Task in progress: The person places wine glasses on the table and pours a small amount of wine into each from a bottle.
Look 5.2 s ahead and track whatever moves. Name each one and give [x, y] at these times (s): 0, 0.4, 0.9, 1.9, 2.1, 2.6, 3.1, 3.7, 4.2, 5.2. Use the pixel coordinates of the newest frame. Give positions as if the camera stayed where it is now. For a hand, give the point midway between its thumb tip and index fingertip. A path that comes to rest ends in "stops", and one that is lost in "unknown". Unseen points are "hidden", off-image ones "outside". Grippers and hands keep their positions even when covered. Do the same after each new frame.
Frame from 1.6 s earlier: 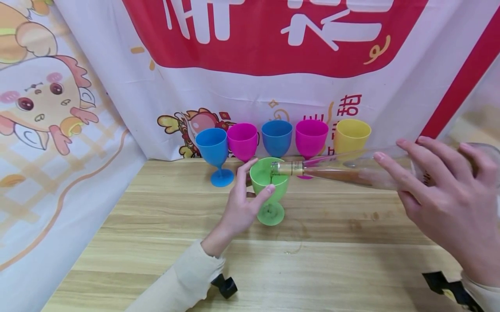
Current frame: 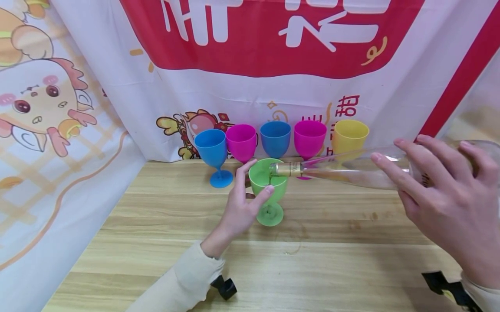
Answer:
green plastic goblet: [269, 190] [269, 190] [269, 189] [270, 190] [270, 189] [267, 189] [226, 187] [186, 183] [181, 171] [182, 164]
clear glass wine bottle: [381, 169] [381, 169] [381, 168] [381, 169] [375, 171] [346, 179] [381, 155] [433, 155] [450, 165] [453, 163]
left hand: [261, 172] [261, 172] [261, 172] [261, 172] [261, 172] [257, 171] [213, 169] [169, 164] [163, 153] [166, 146]
right hand: [386, 167] [389, 167] [388, 167] [386, 168] [380, 172] [365, 187] [387, 174] [415, 170] [433, 173] [435, 174]

